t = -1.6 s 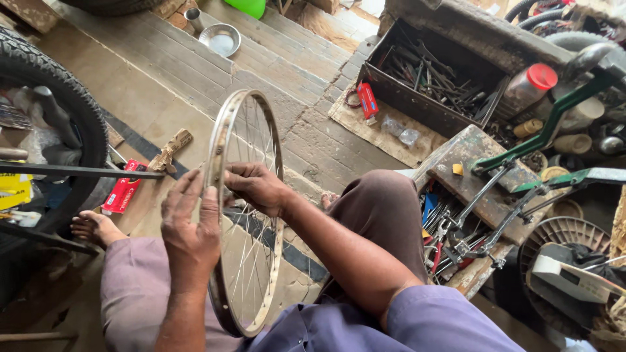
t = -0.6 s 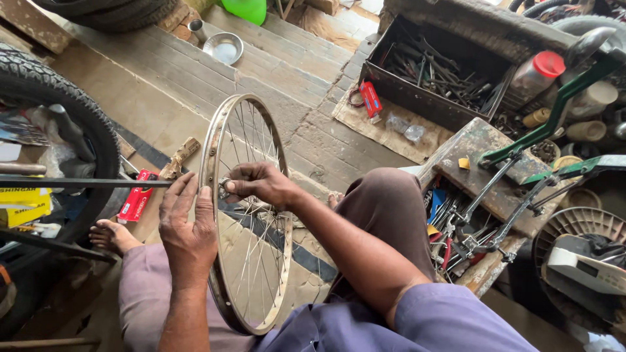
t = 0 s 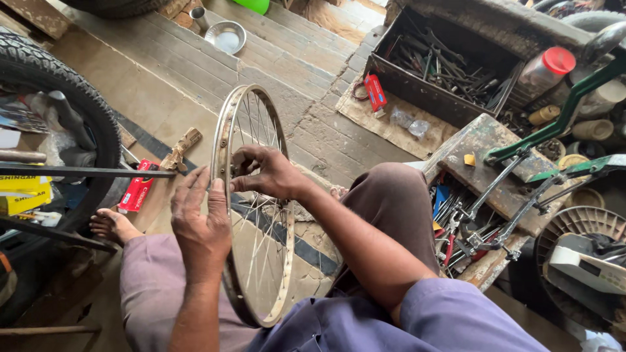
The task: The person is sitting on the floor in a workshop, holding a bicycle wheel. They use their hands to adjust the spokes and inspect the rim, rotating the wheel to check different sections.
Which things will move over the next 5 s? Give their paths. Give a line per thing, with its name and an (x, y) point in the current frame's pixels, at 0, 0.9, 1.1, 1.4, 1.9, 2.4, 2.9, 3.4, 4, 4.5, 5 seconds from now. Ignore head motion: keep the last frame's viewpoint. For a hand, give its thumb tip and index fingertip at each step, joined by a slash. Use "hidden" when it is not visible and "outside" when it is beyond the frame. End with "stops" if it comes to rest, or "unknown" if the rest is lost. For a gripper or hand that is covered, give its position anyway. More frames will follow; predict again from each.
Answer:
metal spoked bicycle wheel: (252, 205) (257, 206) (248, 211) (248, 214) (249, 215) (246, 220) (246, 218) (245, 221) (252, 211) (250, 210) (236, 213)
small round metal spoke wrench: hidden hidden (232, 160) (217, 189) hidden hidden hidden hidden (222, 192) (231, 191) (246, 166)
left hand: (215, 183)/(207, 170) (253, 233)/(223, 190) (231, 220)/(199, 175) (231, 199)/(203, 176) (242, 203)/(215, 173) (236, 203)/(206, 175) (244, 207)/(197, 175) (241, 207)/(196, 176) (240, 207)/(195, 173) (243, 203)/(203, 170) (232, 198)/(188, 168)
right hand: (230, 189)/(237, 174) (238, 162)/(236, 169) (234, 167)/(231, 165) (223, 194)/(219, 191) (233, 176)/(228, 180) (227, 193)/(220, 192) (235, 172)/(222, 184) (232, 176)/(220, 182) (228, 188)/(206, 176) (227, 193)/(233, 181) (232, 174)/(227, 166)

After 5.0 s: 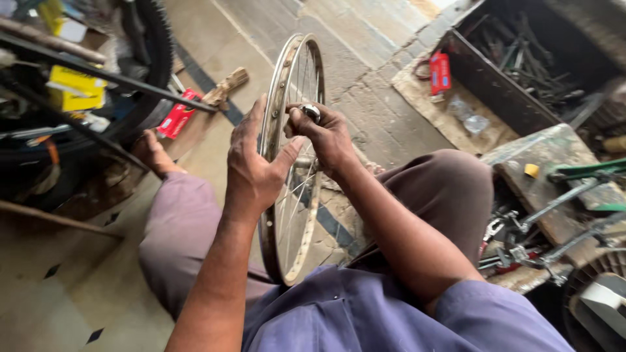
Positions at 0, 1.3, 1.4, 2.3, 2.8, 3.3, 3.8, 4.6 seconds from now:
metal spoked bicycle wheel: (291, 159) (306, 164) (301, 168) (297, 160) (300, 156) (291, 163) (296, 163) (315, 161)
small round metal spoke wrench: (310, 113) (301, 140) (304, 140) (331, 98) (320, 101) (294, 123) (293, 128) (315, 114)
left hand: (297, 143)/(260, 99) (296, 111)/(288, 107) (298, 112)/(291, 103) (289, 154)/(251, 111) (294, 158)/(280, 116) (280, 156)/(275, 106) (288, 154)/(279, 107) (296, 114)/(297, 99)
right hand: (295, 118)/(291, 109) (302, 101)/(286, 122) (300, 101)/(286, 121) (337, 101)/(340, 84) (319, 103)/(321, 90) (293, 136)/(295, 119) (289, 146)/(285, 116) (316, 109)/(302, 118)

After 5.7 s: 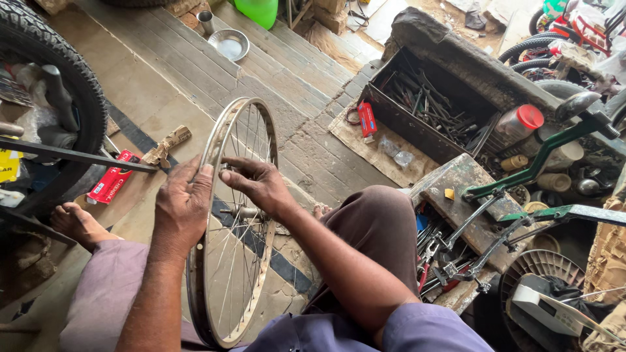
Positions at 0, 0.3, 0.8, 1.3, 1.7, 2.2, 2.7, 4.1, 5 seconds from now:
metal spoked bicycle wheel: (233, 221) (233, 223) (233, 223) (234, 224) (238, 224) (242, 224) (246, 223) (239, 221) (239, 230)
small round metal spoke wrench: (224, 171) (230, 180) hidden hidden hidden (240, 177) (248, 172) (230, 174) hidden
left hand: (208, 167)/(207, 154) (211, 167)/(208, 154) (211, 170)/(202, 149) (212, 170)/(201, 144) (222, 174)/(212, 148) (226, 172)/(213, 150) (234, 175)/(222, 151) (215, 169)/(199, 146) (239, 173)/(286, 99)
right hand: (230, 177)/(228, 165) (237, 163)/(221, 173) (231, 177)/(221, 162) (230, 183)/(221, 165) (240, 155)/(222, 175) (228, 184)/(228, 173) (223, 182)/(221, 173) (236, 177)/(231, 175) (222, 205)/(222, 197)

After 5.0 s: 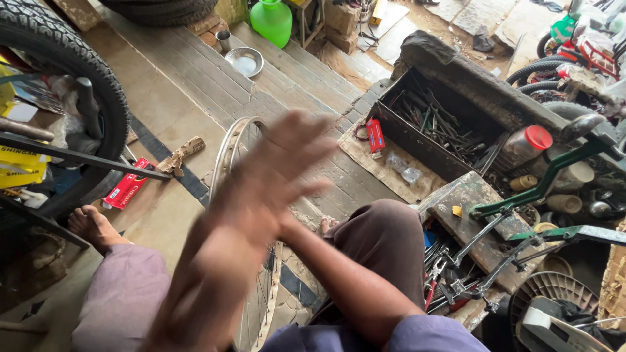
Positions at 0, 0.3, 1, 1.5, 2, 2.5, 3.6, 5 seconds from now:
metal spoked bicycle wheel: (247, 233) (257, 219) (255, 226) (255, 227) (253, 223) (263, 222) (250, 221) (240, 223)
small round metal spoke wrench: hidden hidden hidden (247, 182) (248, 177) hidden hidden (224, 212)
left hand: (261, 164)/(303, 104) (298, 132)/(333, 104) (262, 217)/(212, 177) (254, 201)/(218, 170) (254, 186)/(218, 171) (240, 178)/(234, 163) (307, 219)/(318, 174) (319, 298)/(363, 195)
right hand: (233, 207)/(234, 199) (240, 198)/(251, 192) (246, 185)/(229, 182) (238, 192)/(247, 180) (255, 176)/(251, 177) (254, 189)/(249, 177) (239, 204)/(228, 201) (207, 228)/(217, 214)

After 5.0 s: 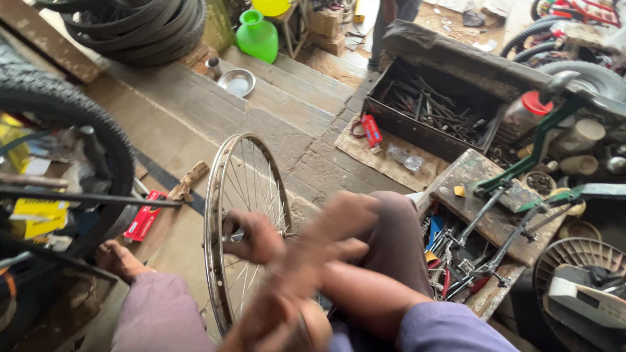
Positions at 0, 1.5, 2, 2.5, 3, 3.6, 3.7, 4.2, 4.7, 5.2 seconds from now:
metal spoked bicycle wheel: (248, 240) (263, 234) (259, 249) (260, 248) (255, 249) (255, 236) (248, 235) (247, 234) (257, 231) (253, 233)
small round metal spoke wrench: (233, 231) hidden hidden hidden hidden hidden hidden hidden hidden (249, 202)
left hand: (293, 299)/(344, 200) (253, 224)/(225, 181) (255, 208)/(224, 170) (259, 208)/(221, 177) (258, 208)/(214, 177) (259, 224)/(215, 198) (244, 213)/(199, 193) (217, 200)/(210, 180) (236, 200)/(223, 177) (231, 196)/(227, 185)
right hand: (218, 248)/(226, 234) (245, 210)/(237, 202) (249, 209)/(237, 200) (241, 218)/(234, 204) (237, 210)/(229, 205) (252, 192)/(250, 190) (251, 193)/(252, 196) (237, 208)/(234, 194) (252, 191)/(242, 204) (253, 196)/(239, 195)

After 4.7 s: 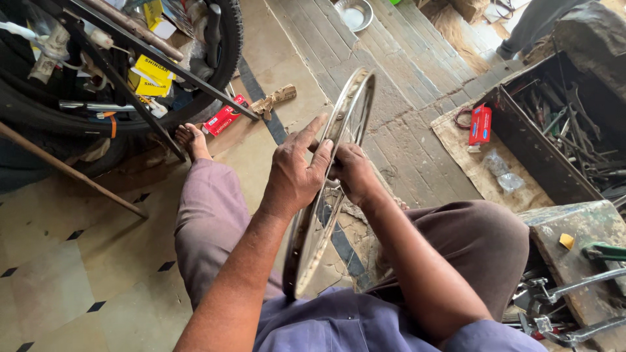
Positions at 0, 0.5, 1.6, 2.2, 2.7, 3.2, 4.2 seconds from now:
metal spoked bicycle wheel: (328, 184) (326, 185) (334, 191) (328, 193) (332, 194) (314, 207) (322, 205)
left hand: (327, 146)/(321, 116) (322, 139)/(322, 126) (329, 144)/(325, 128) (322, 134)/(313, 124) (320, 138)/(315, 118) outside (224, 269)/(211, 252)
right hand: (334, 141)/(318, 150) (339, 148)/(322, 140) (334, 162)/(326, 141) (328, 156)/(328, 156) (325, 142)/(314, 147) (298, 170)/(292, 172) (320, 148)/(312, 155)

